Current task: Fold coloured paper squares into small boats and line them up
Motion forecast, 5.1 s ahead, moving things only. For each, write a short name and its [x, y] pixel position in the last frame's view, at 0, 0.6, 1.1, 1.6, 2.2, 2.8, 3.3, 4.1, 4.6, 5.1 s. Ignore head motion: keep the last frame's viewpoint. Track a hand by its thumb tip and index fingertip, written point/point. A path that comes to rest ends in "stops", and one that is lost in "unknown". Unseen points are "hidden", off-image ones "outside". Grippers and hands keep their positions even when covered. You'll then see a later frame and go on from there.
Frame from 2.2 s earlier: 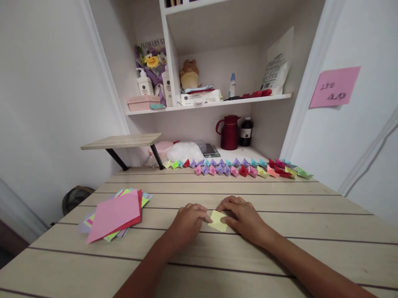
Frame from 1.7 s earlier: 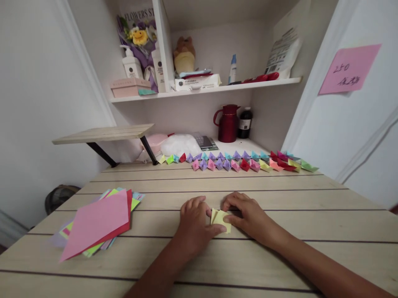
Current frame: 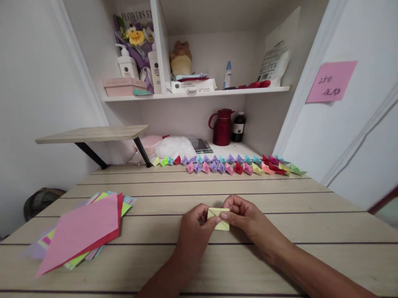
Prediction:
left hand: [217, 218]/[215, 222] [207, 216]/[207, 194] [207, 214]/[213, 222] [208, 226]/[208, 234] [211, 219]/[209, 228] [211, 219]/[208, 223] [198, 212]/[200, 206] [213, 220]/[214, 225] [210, 221]/[214, 223] [205, 220]/[206, 217]
right hand: [222, 214]/[227, 214] [229, 214]/[230, 217] [233, 216]/[226, 214] [229, 229]/[224, 232] [224, 218]/[226, 226] [224, 220]/[222, 215] [223, 221]/[219, 226] [220, 220]/[218, 221] [226, 228]/[218, 222] [217, 229]/[219, 223]

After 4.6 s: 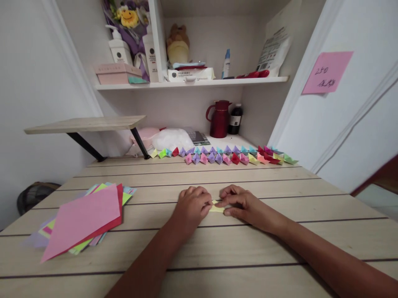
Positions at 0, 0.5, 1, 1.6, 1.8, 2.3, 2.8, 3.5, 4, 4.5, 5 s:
pale yellow folded paper: [216, 207] [211, 204] [209, 198] [197, 203] [197, 201] [201, 188] [206, 186] [208, 195] [202, 189] [203, 192] [204, 193]
left hand: [209, 207]/[213, 209] [205, 206]/[205, 204] [205, 202]/[203, 189] [199, 191]/[199, 194] [198, 189]/[195, 193] [187, 177]/[195, 178] [208, 187]/[204, 190] [205, 190]/[201, 198] [197, 185]/[199, 191] [199, 187]/[202, 191] [199, 187]/[202, 192]
right hand: [225, 213]/[217, 208] [215, 214]/[218, 209] [218, 201]/[220, 207] [199, 190]/[205, 196] [199, 193]/[201, 193] [201, 191]/[204, 194] [204, 189]/[207, 196] [208, 182]/[214, 198] [209, 187]/[202, 181] [208, 193]/[197, 183] [204, 198]/[196, 182]

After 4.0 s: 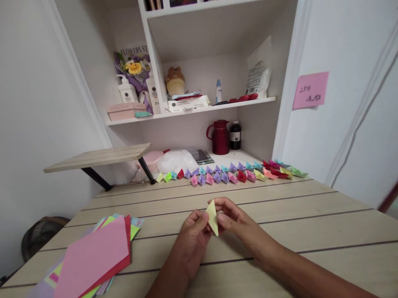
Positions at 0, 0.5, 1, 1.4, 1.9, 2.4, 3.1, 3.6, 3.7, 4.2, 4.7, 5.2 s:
pale yellow folded paper: [213, 218] [214, 221] [214, 222] [218, 222] [221, 227] [221, 226] [213, 222] [210, 214] [214, 209] [214, 216] [214, 220] [216, 225]
left hand: [207, 213]/[209, 220] [209, 215]/[213, 220] [209, 214]/[213, 221] [212, 214]/[215, 218] [209, 213]/[219, 215] [217, 218]/[217, 217] [211, 213]/[208, 214] [200, 208]/[204, 204] [206, 210]/[209, 207] [212, 220]/[213, 227] [213, 223]/[214, 221] [212, 224]/[216, 225]
right hand: [218, 216]/[211, 208] [218, 223]/[206, 210] [215, 228]/[205, 209] [218, 223]/[211, 212] [227, 223]/[218, 225] [224, 223]/[216, 217] [213, 225]/[223, 230] [213, 217]/[219, 226] [215, 213]/[222, 222] [220, 216]/[218, 204] [223, 217]/[223, 224] [222, 223]/[220, 227]

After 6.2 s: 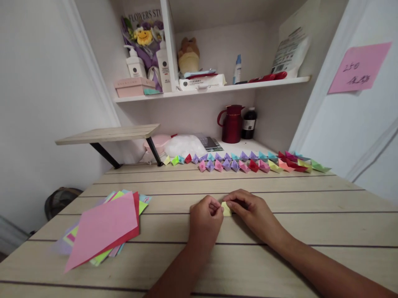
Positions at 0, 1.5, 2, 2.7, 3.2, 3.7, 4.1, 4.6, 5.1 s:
left hand: [219, 209]/[221, 211] [219, 207]/[223, 210] [211, 209]/[215, 209] [219, 206]/[224, 209] [212, 204]/[214, 205] [212, 205]/[216, 205] [213, 206]/[217, 207] [216, 209]/[222, 210] [214, 206]/[217, 207]
right hand: [230, 203]/[225, 205] [229, 206]/[226, 208] [234, 206]/[231, 209] [230, 206]/[227, 210] [232, 206]/[231, 208] [229, 216]/[224, 212] [224, 211]/[228, 217] [231, 212]/[230, 213] [228, 208]/[228, 211]

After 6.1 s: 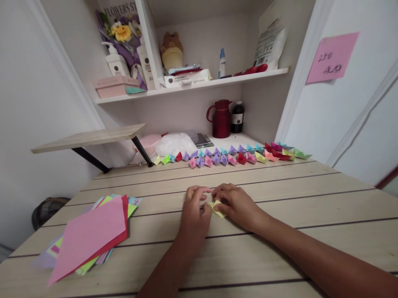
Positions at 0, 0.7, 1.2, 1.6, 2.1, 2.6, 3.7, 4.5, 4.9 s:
left hand: [205, 207]/[213, 194] [210, 211]/[214, 208] [216, 210]/[214, 208] [216, 209]/[214, 208] [216, 212]/[214, 208] [219, 217]/[219, 210] [215, 213]/[220, 207] [214, 210]/[216, 207] [209, 211]/[212, 207]
right hand: [218, 206]/[217, 208] [219, 206]/[215, 206] [218, 206]/[214, 207] [219, 206]/[214, 206] [228, 195]/[222, 191] [227, 207]/[219, 203] [224, 205]/[221, 205] [223, 203]/[222, 205] [221, 209]/[220, 205]

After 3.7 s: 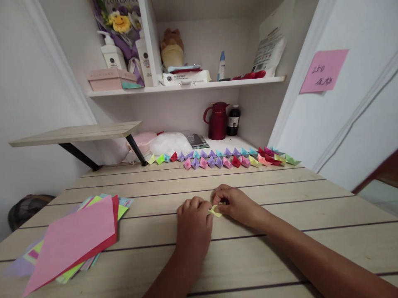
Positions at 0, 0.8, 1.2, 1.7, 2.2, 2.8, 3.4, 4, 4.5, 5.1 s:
pale yellow folded paper: [215, 211] [212, 208] [211, 208] [210, 200] [210, 197] [208, 198] [207, 200] [207, 196] [210, 197] [211, 199]
left hand: [209, 216]/[214, 210] [208, 213]/[210, 209] [203, 213]/[206, 210] [204, 207]/[206, 210] [201, 202]/[207, 208] [204, 201]/[205, 205] [203, 203]/[204, 208] [208, 200]/[203, 209] [209, 200]/[204, 210] [210, 200]/[212, 214]
right hand: [217, 208]/[215, 208] [217, 206]/[216, 208] [214, 212]/[214, 208] [212, 205]/[218, 203] [212, 203]/[217, 202] [213, 200]/[220, 202] [214, 200]/[214, 194] [217, 186]/[217, 178] [210, 199]/[214, 202] [216, 184]/[211, 209]

